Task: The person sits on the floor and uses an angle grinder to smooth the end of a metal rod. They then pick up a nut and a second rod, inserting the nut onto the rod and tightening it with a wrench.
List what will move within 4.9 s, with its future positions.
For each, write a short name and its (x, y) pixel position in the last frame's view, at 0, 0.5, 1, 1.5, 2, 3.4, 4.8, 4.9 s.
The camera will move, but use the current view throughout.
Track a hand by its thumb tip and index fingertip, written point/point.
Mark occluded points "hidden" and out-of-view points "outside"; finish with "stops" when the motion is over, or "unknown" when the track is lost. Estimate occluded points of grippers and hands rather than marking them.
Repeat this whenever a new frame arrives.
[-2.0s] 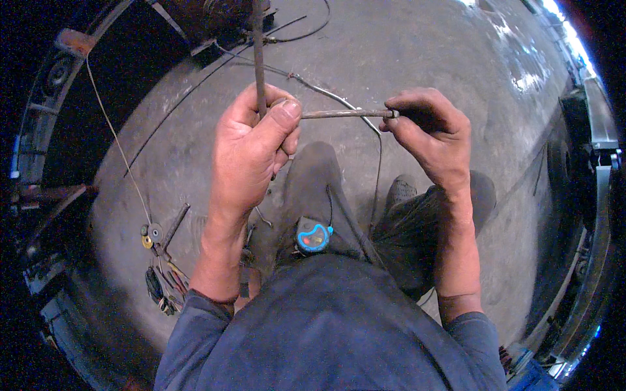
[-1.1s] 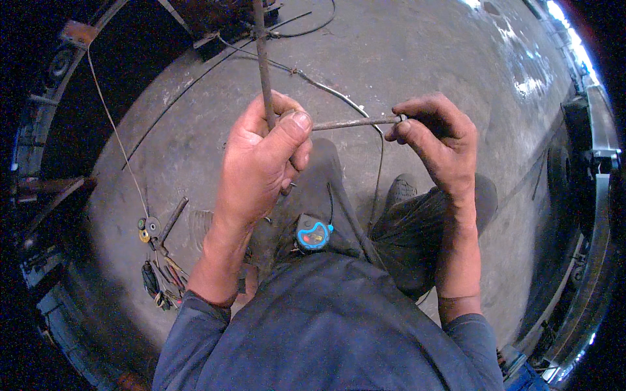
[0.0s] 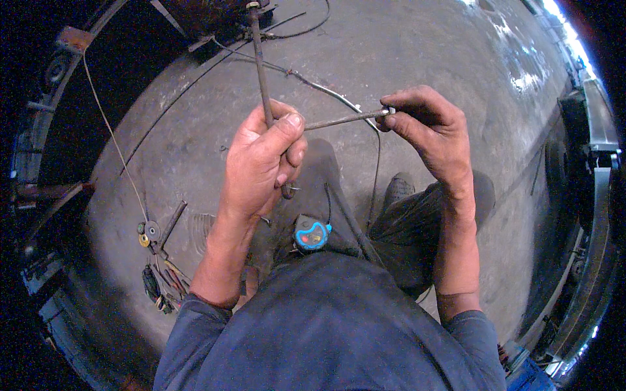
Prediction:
hooked metal rod with threaded end: (331, 122) (330, 123) (333, 124) (337, 126) (330, 128) (341, 110) (338, 119) (338, 116)
hooked metal rod with nut fitted: (264, 95) (264, 96) (265, 97) (273, 95) (279, 108) (272, 92) (277, 88) (272, 88)
small silver hex nut: (390, 110) (390, 112) (392, 113) (400, 120) (382, 118) (405, 106) hidden hidden
left hand: (295, 114)/(298, 116) (295, 114)/(296, 116) (302, 116)/(297, 119) (306, 115)/(304, 116) (296, 120)/(299, 125) (315, 121)/(307, 111) (305, 107)/(314, 116) (307, 108)/(314, 115)
right hand: (390, 120)/(387, 102) (389, 121)/(384, 104) (390, 120)/(386, 111) (404, 102)/(390, 128) (387, 124)/(389, 104) (416, 104)/(398, 104) (392, 102)/(391, 108) (389, 98)/(387, 106)

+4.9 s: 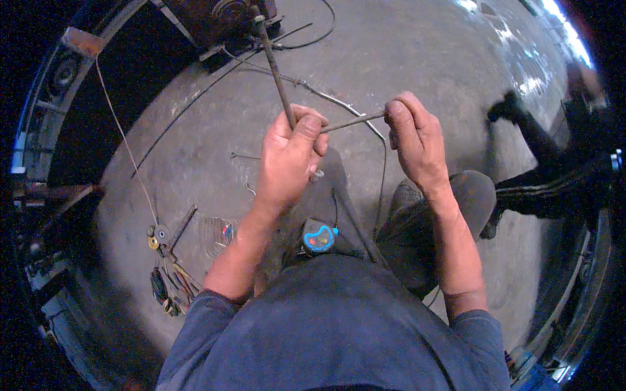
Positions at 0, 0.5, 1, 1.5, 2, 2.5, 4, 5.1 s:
hooked metal rod with threaded end: (344, 124) (384, 114) (374, 133) (343, 140) (349, 132) (357, 135) (359, 139) (360, 143)
hooked metal rod with nut fitted: (284, 98) (276, 153) (274, 176) hidden hidden hidden hidden hidden
small silver hex nut: hidden hidden hidden (374, 115) (389, 118) (390, 118) (400, 119) (401, 124)
left hand: (315, 116)/(322, 123) (281, 167)/(279, 166) (286, 165)/(283, 162) (334, 155)/(341, 143) (340, 138)/(342, 127) (347, 141)/(347, 133) (349, 140)/(353, 151) (353, 145)/(354, 155)
right hand: (391, 107)/(390, 115) (414, 97)/(411, 104) (400, 112)/(399, 119) (397, 104)/(389, 132) (397, 101)/(389, 131) (396, 107)/(393, 126) (402, 124)/(396, 109) (403, 129)/(398, 114)

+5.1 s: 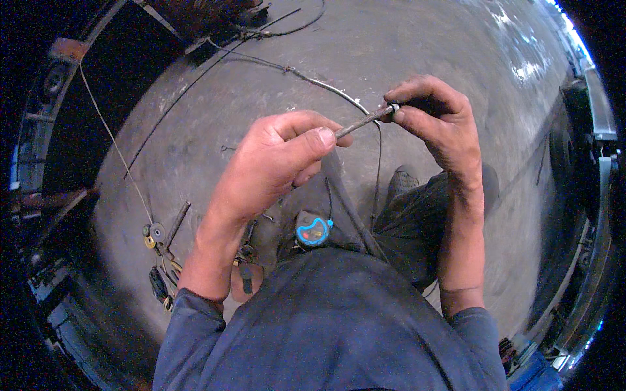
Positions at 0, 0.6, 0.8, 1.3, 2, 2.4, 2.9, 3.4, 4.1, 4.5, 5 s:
hooked metal rod with threaded end: (347, 130) (349, 134) (351, 137) (353, 139) (351, 139) (333, 130) (349, 133) (350, 132) (358, 134) (362, 138) (365, 143)
small silver hex nut: (394, 108) (395, 113) (397, 116) (400, 119) (394, 119) (376, 98) (391, 99) (393, 102) (401, 107) (407, 113) (409, 119)
left hand: (338, 133)/(342, 144) (339, 145)/(340, 148) (338, 146)/(341, 150) (342, 150)/(342, 151) (338, 147)/(342, 150) (313, 126)/(334, 147) (341, 139)/(342, 146) (340, 138)/(341, 149) (347, 138)/(347, 152) (355, 146)/(350, 152) (356, 151)/(351, 156)
right hand: (396, 113)/(390, 96) (395, 119)/(390, 102) (396, 122)/(391, 106) (400, 124)/(394, 111) (399, 119)/(388, 118) (397, 106)/(384, 87) (393, 103)/(387, 101) (397, 108)/(386, 95) (404, 112)/(395, 98) (408, 120)/(400, 110) (410, 124)/(406, 122)

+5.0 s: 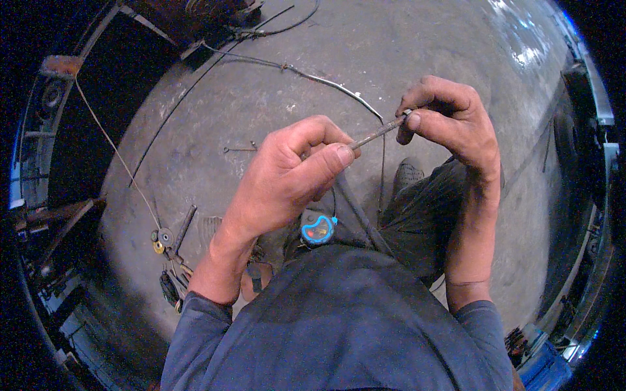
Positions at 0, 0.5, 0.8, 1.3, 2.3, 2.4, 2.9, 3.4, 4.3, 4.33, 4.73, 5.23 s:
hooked metal rod with threaded end: (362, 142) (361, 144) (351, 142) (350, 136) (357, 130) (358, 130) (354, 132) (342, 127) (351, 128) (351, 128) (348, 131) (346, 137)
small silver hex nut: (407, 114) (403, 122) (399, 113) (392, 107) (397, 101) (399, 99) (392, 101) (384, 91) (395, 101) (395, 101) (398, 103) (400, 106)
left hand: (352, 151)/(349, 155) (351, 150)/(347, 163) (338, 142)/(344, 158) (335, 134)/(342, 151) (345, 137)/(349, 145) (348, 137)/(349, 144) (346, 138)/(348, 146) (322, 124)/(341, 142) (335, 126)/(348, 147) (335, 126)/(348, 148) (333, 128)/(345, 147) (324, 127)/(346, 153)
right hand: (408, 119)/(405, 117) (407, 117)/(406, 124) (412, 105)/(392, 95) (402, 111)/(389, 97) (406, 101)/(397, 93) (405, 97)/(395, 94) (404, 84)/(393, 104) (395, 95)/(384, 92) (405, 108)/(396, 92) (405, 107)/(395, 91) (403, 109)/(391, 91) (403, 111)/(391, 96)

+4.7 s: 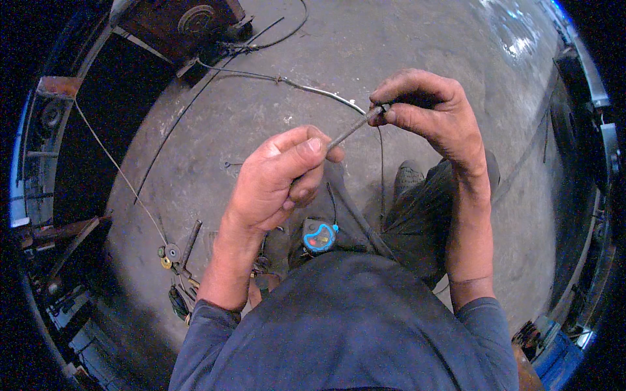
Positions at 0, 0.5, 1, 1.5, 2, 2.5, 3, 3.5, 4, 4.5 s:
small silver hex nut: (383, 109) (386, 112) (382, 109) (370, 100) (383, 113) (380, 110) (379, 105) (381, 106) (376, 106) (362, 96)
left hand: (322, 139)/(336, 156) (313, 139)/(336, 162) (311, 142)/(335, 164) (300, 143)/(324, 156) (316, 146)/(337, 157) (318, 143)/(336, 159) (310, 139)/(335, 160) (313, 140)/(337, 160) (329, 147)/(334, 157) (309, 137)/(329, 155)
right hand: (389, 114)/(376, 98) (389, 116)/(376, 102) (394, 117)/(373, 98) (389, 107)/(368, 92) (387, 112)/(374, 103) (385, 108)/(372, 97) (385, 107)/(372, 95) (387, 107)/(374, 96) (383, 107)/(370, 101) (386, 101)/(367, 90)

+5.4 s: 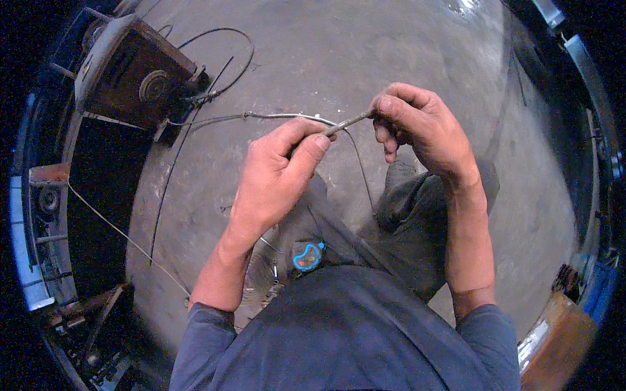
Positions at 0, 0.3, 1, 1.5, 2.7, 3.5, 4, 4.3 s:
hooked metal rod with threaded end: (333, 130) (325, 135) (321, 133) (320, 132) (315, 145) (289, 148) (331, 152) (339, 121)
small silver hex nut: (375, 111) (369, 114) (369, 105) (366, 107) (357, 122) (312, 102) hidden hidden
left hand: (323, 138)/(327, 141) (313, 140)/(319, 149) (311, 140)/(318, 150) (309, 142)/(316, 151) (303, 153)/(309, 161) (274, 149)/(295, 168) (308, 198)/(303, 189) (281, 242)/(277, 240)
right hand: (380, 103)/(374, 117) (370, 119)/(363, 108) (372, 112)/(361, 98) (368, 112)/(358, 100) (359, 125)/(359, 122) (346, 103)/(333, 105) (344, 136)/(340, 128) (349, 109)/(341, 98)

